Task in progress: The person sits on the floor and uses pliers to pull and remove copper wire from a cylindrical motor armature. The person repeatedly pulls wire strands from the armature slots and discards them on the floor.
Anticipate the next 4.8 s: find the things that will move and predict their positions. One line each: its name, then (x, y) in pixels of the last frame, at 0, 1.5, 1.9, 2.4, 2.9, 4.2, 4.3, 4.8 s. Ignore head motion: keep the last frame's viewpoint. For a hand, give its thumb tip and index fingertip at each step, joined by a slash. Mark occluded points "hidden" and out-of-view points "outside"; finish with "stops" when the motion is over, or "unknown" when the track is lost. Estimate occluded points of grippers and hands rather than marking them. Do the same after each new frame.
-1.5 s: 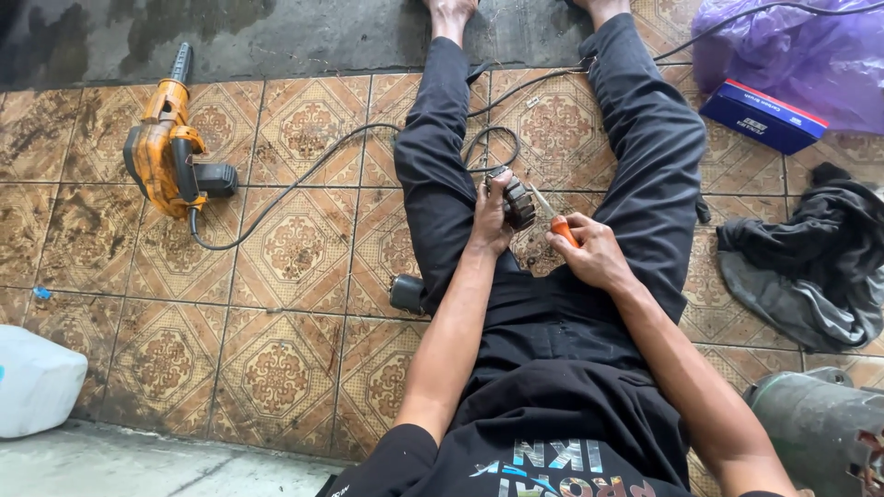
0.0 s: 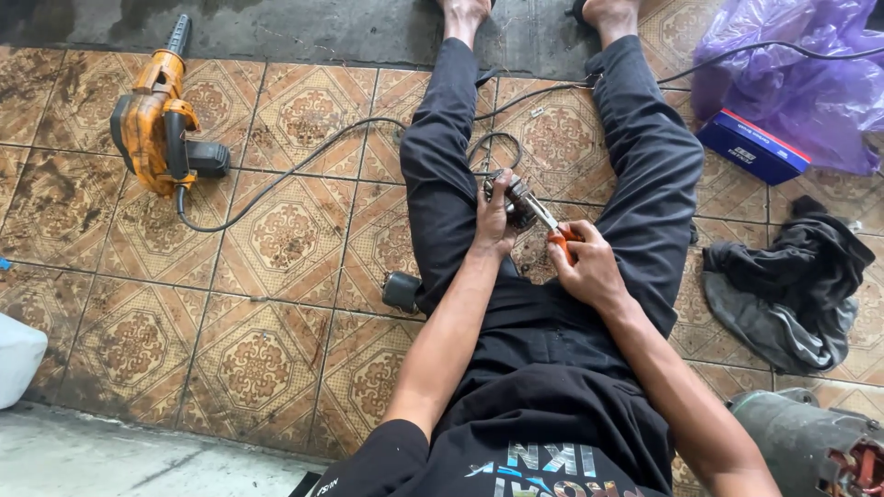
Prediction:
orange-handled needle-nose pliers: (554, 233) (555, 233) (550, 238) (548, 242) (533, 256) (565, 236) (564, 233) (550, 238)
left hand: (511, 167)/(506, 178) (520, 175)/(503, 188) (525, 175)/(512, 187) (502, 171)/(511, 191) (482, 173)/(505, 196) (521, 167)/(518, 195) (518, 167)/(518, 196) (496, 170)/(507, 194)
right hand: (549, 248)/(562, 260) (544, 248)/(559, 260) (548, 266)/(566, 284) (547, 267)/(570, 283) (541, 264)/(567, 289) (567, 244)/(579, 279) (568, 241)/(578, 273) (544, 254)/(558, 279)

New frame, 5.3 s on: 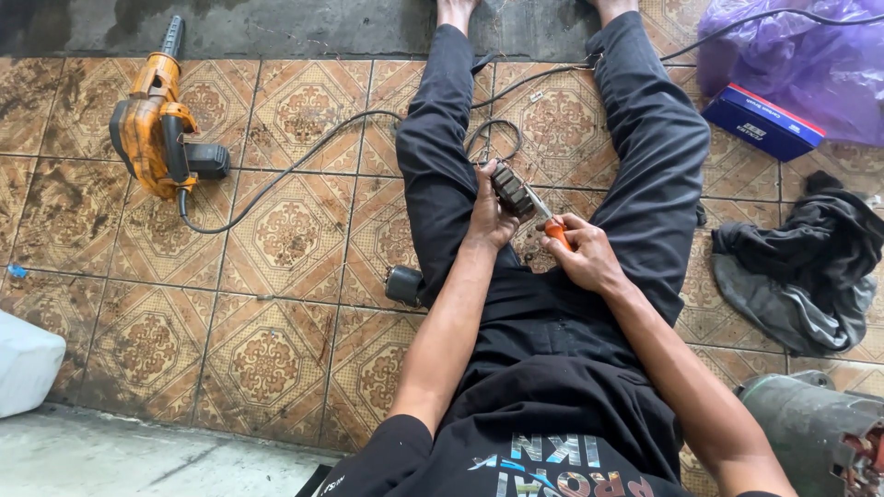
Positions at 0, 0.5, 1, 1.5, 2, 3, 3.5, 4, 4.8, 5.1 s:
cylindrical motor armature: (512, 192) (516, 192) (519, 195) (527, 201) (530, 199) (512, 202) (525, 202) (522, 199) (526, 200) (518, 201)
orange-handled needle-nose pliers: (551, 225) (548, 216) (555, 212) (557, 222) (563, 225) (547, 231) (556, 230) (559, 232) (583, 210) (565, 213)
left hand: (496, 159)/(507, 180) (499, 161)/(511, 180) (509, 160)/(515, 179) (518, 164)/(524, 181) (525, 168)/(544, 169) (500, 172)/(521, 185) (513, 177)/(554, 168) (524, 166)/(516, 176) (522, 162)/(533, 182) (514, 163)/(512, 187)
right hand: (544, 244)/(560, 263) (549, 224)/(558, 251) (550, 219)/(560, 244) (545, 234)/(551, 251) (569, 223)/(575, 257) (541, 244)/(552, 264) (573, 228)/(587, 270) (563, 243)/(574, 275) (589, 210)/(584, 242) (566, 223)/(571, 259)

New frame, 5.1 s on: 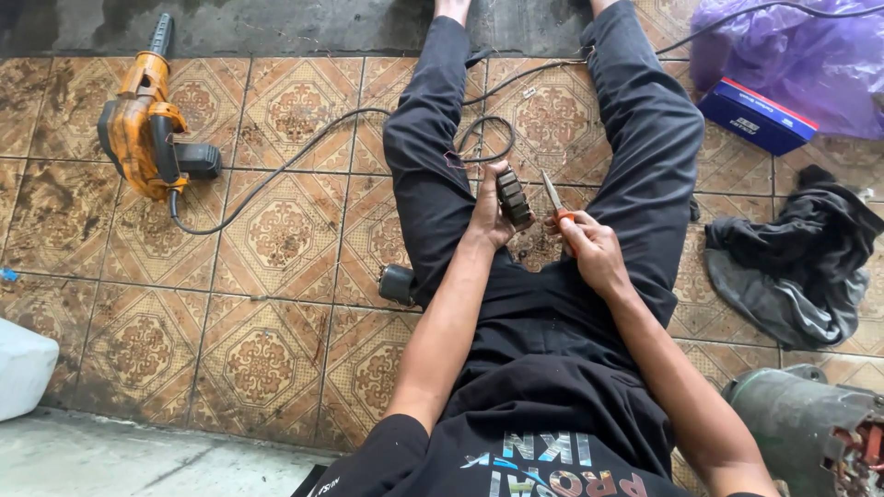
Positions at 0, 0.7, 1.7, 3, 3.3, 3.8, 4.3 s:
cylindrical motor armature: (514, 199) (527, 195) (510, 201) (523, 198) (513, 202) (522, 195) (531, 213)
orange-handled needle-nose pliers: (561, 211) (557, 220) (541, 224) (588, 206) (583, 224) (604, 187) (624, 161)
tangled copper wire strand: (457, 160) hidden (444, 163) (443, 197) (424, 185) (451, 212) (444, 244)
left hand: (509, 161)/(507, 185) (524, 157)/(524, 180) (501, 167)/(522, 176) (520, 162)/(513, 188) (519, 173)/(505, 193) (542, 196)/(520, 170) (550, 232)/(539, 178)
right hand: (562, 221)/(567, 257) (568, 216)/(552, 229) (537, 236)/(544, 254) (606, 209)/(581, 215) (590, 225)/(586, 254) (606, 199)/(607, 203) (627, 171)/(629, 176)

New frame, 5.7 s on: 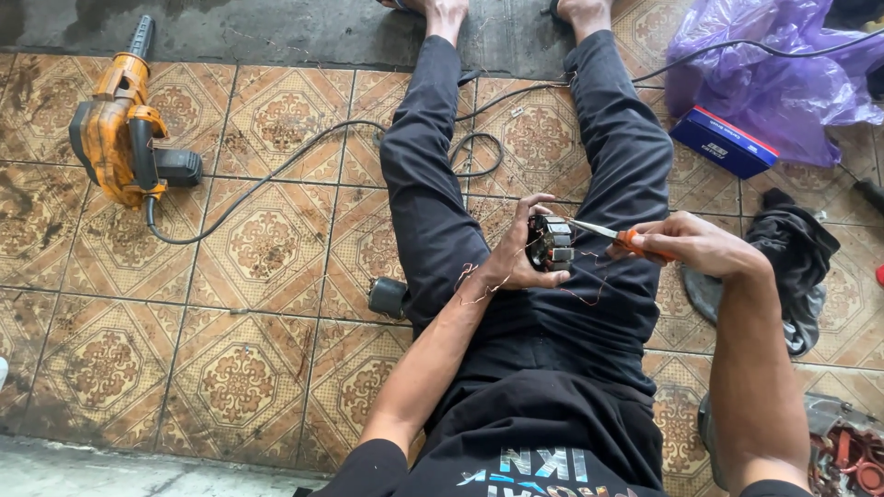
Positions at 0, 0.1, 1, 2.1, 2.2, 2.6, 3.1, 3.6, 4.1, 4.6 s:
cylindrical motor armature: (550, 243) (550, 243) (482, 200) (496, 211) (498, 211) (492, 210) (516, 208) (512, 210) (502, 213) (513, 214)
orange-handled needle-nose pliers: (622, 237) (619, 235) (677, 188) (530, 235) (527, 233) (520, 227) (550, 228) (540, 233) (526, 238) (558, 227)
tangled copper wire strand: (474, 284) (477, 285) (623, 147) hidden hidden hidden hidden hidden hidden hidden
left hand: (565, 277)/(552, 198) (564, 278)/(552, 199) (482, 184)/(468, 184) (481, 178)/(491, 194) (479, 176)/(493, 193) (479, 172)/(492, 193) (520, 179)/(513, 198) (505, 176)/(507, 201) (497, 181)/(503, 199) (529, 190)/(518, 198)
right hand: (632, 241)/(617, 264) (630, 238)/(617, 261) (688, 207)/(663, 195) (525, 249)/(539, 259) (518, 245)/(536, 254) (515, 245)/(532, 253) (557, 239)/(571, 272) (534, 244)/(548, 271) (521, 253)/(536, 264) (556, 235)/(559, 270)

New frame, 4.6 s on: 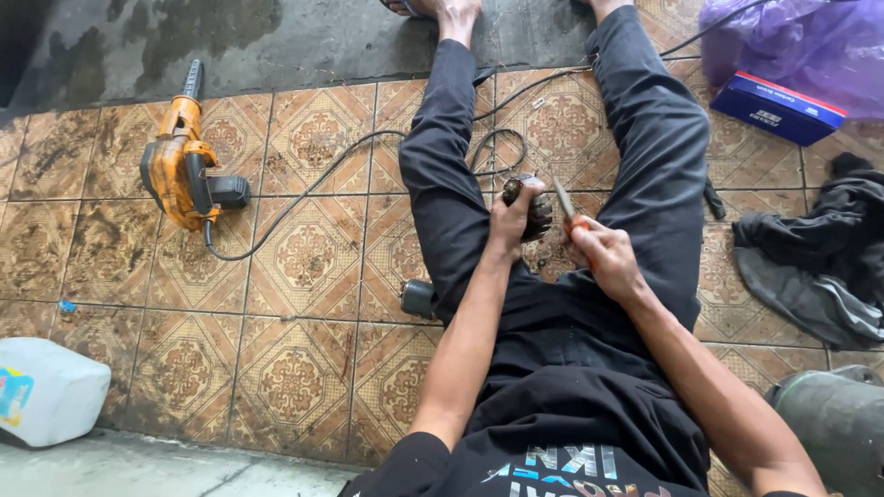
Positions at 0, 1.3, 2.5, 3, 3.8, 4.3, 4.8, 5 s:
cylindrical motor armature: (530, 210) (441, 149) (496, 153) (522, 211) (532, 215) (524, 207) (516, 210) (517, 209)
orange-handled needle-nose pliers: (573, 221) (637, 265) (616, 272) (627, 260) (613, 236) (568, 229) (629, 216) (594, 214)
left hand: (544, 184)/(536, 193) (426, 114)/(443, 133) (469, 121)/(498, 136) (505, 180)/(519, 198) (521, 183)/(532, 200) (519, 182)/(519, 192) (528, 191)/(503, 195) (532, 194)/(497, 188)
right hand: (571, 229)/(577, 265) (640, 291)/(663, 282) (521, 392)/(475, 428) (590, 276)/(617, 257) (624, 235)/(619, 248) (561, 242)/(577, 253) (632, 232)/(635, 259) (590, 227)/(597, 234)

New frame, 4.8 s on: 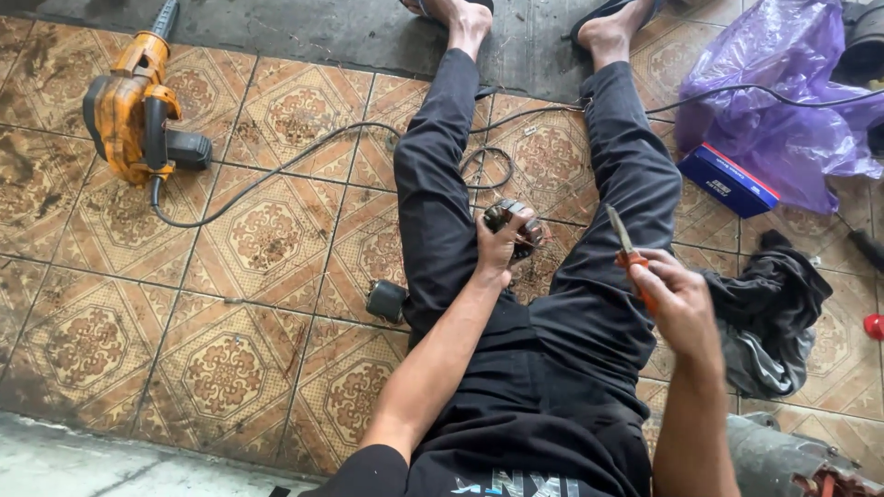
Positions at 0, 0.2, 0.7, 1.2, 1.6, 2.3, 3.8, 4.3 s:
orange-handled needle-nose pliers: (628, 254) (599, 246) (590, 220) (583, 230) (819, 75) (864, 174) (552, 258) (547, 254)
long copper wire strand: hidden hidden hidden hidden hidden (641, 221) (638, 174) (638, 174)
left hand: (530, 213)/(501, 212) (535, 217)/(495, 204) (538, 220)/(497, 205) (540, 221)/(492, 206) (529, 217)/(501, 212) (515, 203)/(468, 212) (529, 206)/(484, 206) (531, 203)/(486, 207)
right hand: (632, 269)/(629, 294) (598, 258)/(598, 265) (590, 228)/(594, 227) (580, 237)/(608, 246) (843, 101)/(845, 103) (882, 169)/outside (543, 268)/(548, 283) (542, 262)/(545, 287)

